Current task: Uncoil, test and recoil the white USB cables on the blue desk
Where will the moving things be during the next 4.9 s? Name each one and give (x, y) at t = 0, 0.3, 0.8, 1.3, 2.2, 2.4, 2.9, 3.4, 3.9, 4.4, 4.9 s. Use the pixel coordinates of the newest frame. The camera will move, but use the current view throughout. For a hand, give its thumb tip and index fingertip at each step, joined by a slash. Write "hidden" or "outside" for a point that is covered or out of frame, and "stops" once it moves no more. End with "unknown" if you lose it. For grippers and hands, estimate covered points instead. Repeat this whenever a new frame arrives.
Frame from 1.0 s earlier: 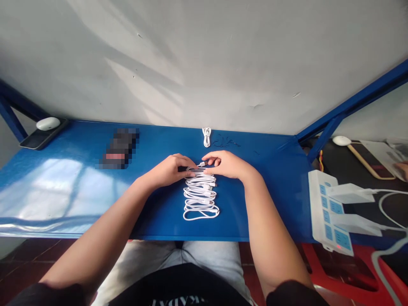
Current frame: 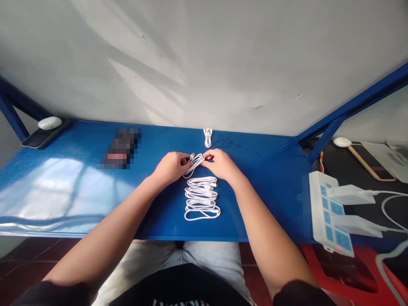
white USB cable: (193, 165) (195, 162) (195, 158) (195, 161) (207, 159) (208, 160) (208, 165) (201, 162) (198, 161) (198, 155) (196, 154)
left hand: (194, 163)/(190, 166) (195, 162)/(195, 163) (194, 157)/(191, 150) (192, 157)/(189, 152) (135, 154)/(128, 148) (129, 151)/(123, 146) (152, 160)/(147, 157) (188, 160)/(182, 157) (197, 159)/(191, 157) (196, 149)/(189, 148) (196, 151)/(189, 147)
right hand: (201, 162)/(201, 159) (199, 156)/(200, 154) (205, 150)/(206, 147) (201, 158)/(204, 147) (287, 166)/(293, 163) (297, 170)/(304, 167) (274, 171)/(276, 171) (221, 157)/(221, 155) (199, 153)/(199, 154) (194, 156)/(198, 151) (194, 157)/(195, 151)

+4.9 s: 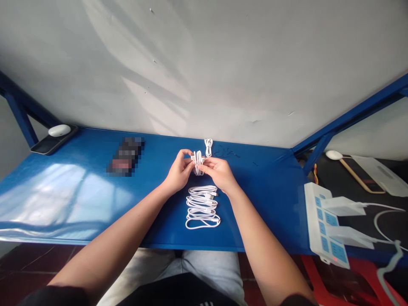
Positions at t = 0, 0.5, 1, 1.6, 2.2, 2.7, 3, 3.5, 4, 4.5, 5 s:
left hand: (199, 161)/(192, 157) (195, 159)/(200, 154) (195, 159)/(198, 150) (193, 162)/(198, 151) (192, 165)/(198, 154) (198, 161)/(199, 154) (205, 165)/(205, 160) (205, 169)/(205, 167) (205, 170)/(206, 167) (205, 174)/(209, 171) (204, 172)/(208, 167)
right hand: (197, 166)/(197, 161) (195, 164)/(195, 162) (195, 165)/(194, 162) (197, 167)/(196, 165) (199, 168)/(196, 166) (197, 164)/(197, 161) (199, 165)/(201, 163) (199, 167)/(201, 163) (200, 164)/(203, 162) (205, 158)/(202, 163) (236, 151)/(235, 151)

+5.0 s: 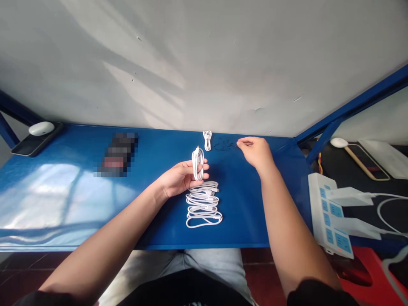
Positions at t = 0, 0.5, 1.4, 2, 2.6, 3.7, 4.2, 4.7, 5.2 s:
black twist tie: (238, 146) (238, 148) (242, 147) (198, 162) (199, 163) (205, 163) (203, 160) hidden hidden
left hand: (203, 169)/(207, 163) (202, 170)/(206, 164) (199, 169)/(204, 162) (206, 164)/(204, 162) (202, 164)/(199, 149) (208, 166)/(202, 145) (203, 161)/(202, 144) (199, 160)/(202, 146) (195, 154)/(199, 148)
right hand: (237, 144)/(236, 143) (240, 146)/(237, 148) (243, 147)/(244, 143) (202, 165)/(200, 168) (205, 169)/(204, 171) (205, 164)/(206, 164) (202, 162)/(204, 163) (200, 159)/(200, 168) (197, 161)/(198, 166)

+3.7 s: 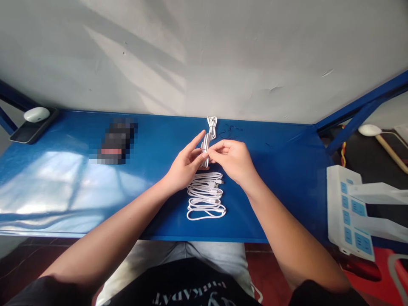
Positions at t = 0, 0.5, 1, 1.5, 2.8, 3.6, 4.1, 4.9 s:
white USB cable: (206, 150) (203, 149) (202, 144) (199, 143) (202, 146) (204, 146) (202, 149) (202, 148)
left hand: (211, 155)/(205, 131) (205, 150)/(205, 131) (201, 149)/(205, 132) (196, 142)/(201, 134) (208, 147)/(213, 143) (204, 147)/(208, 137) (203, 148)/(210, 147) (202, 149)/(208, 145)
right hand: (208, 153)/(209, 153) (205, 151)/(206, 152) (202, 148)/(203, 157) (199, 150)/(200, 155) (202, 148)/(207, 155) (201, 148)/(208, 160) (197, 154)/(199, 147) (203, 155)/(205, 160)

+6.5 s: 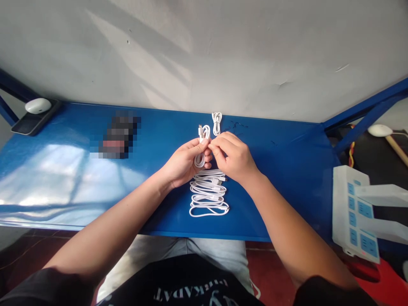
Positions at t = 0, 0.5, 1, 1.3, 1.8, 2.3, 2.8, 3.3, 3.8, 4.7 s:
white USB cable: (203, 144) (205, 146) (206, 145) (204, 147) (202, 148) (205, 148) (204, 150) (204, 146) (206, 147) (212, 144)
left hand: (210, 140)/(210, 149) (212, 146)/(212, 145) (216, 150)/(214, 144) (212, 147)/(215, 146) (207, 146)/(210, 145) (213, 150)/(215, 145) (209, 149)/(213, 147) (209, 146)/(213, 140) (214, 148)/(216, 144) (219, 168)/(223, 145)
right hand: (213, 146)/(211, 156) (213, 145)/(215, 155) (211, 146)/(213, 153) (211, 144)/(213, 154) (212, 150)/(209, 151) (211, 148)/(214, 158) (215, 144)/(217, 150) (214, 146)/(212, 152) (212, 148)/(214, 152) (219, 141)/(218, 150)

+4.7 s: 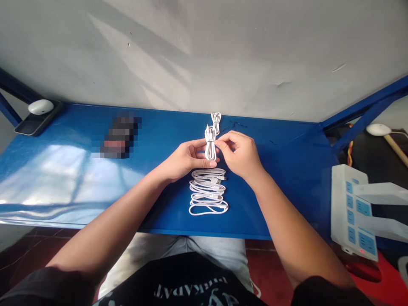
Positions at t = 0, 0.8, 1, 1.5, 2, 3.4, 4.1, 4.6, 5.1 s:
white USB cable: (210, 144) (200, 137) (198, 135) (205, 126) (209, 123) stops
white USB cable: (208, 173) (208, 173) (208, 173) (208, 173) (208, 173) (205, 153) (206, 145) (207, 148) (207, 148)
black twist tie: (211, 141) (200, 136) (199, 134) (206, 126) (210, 122) stops
left hand: (217, 167)/(222, 144) (207, 153)/(207, 141) (205, 151)/(199, 132) (208, 141)/(201, 117) (210, 134)/(203, 120) (204, 155)/(204, 153) (212, 152)/(208, 148) (211, 154)/(211, 150) (214, 156)/(211, 153)
right hand: (217, 141)/(217, 149) (216, 143)/(216, 137) (243, 133)/(239, 130) (238, 136)/(235, 133) (244, 133)/(241, 136) (231, 144)/(229, 142) (207, 145)/(212, 145) stops

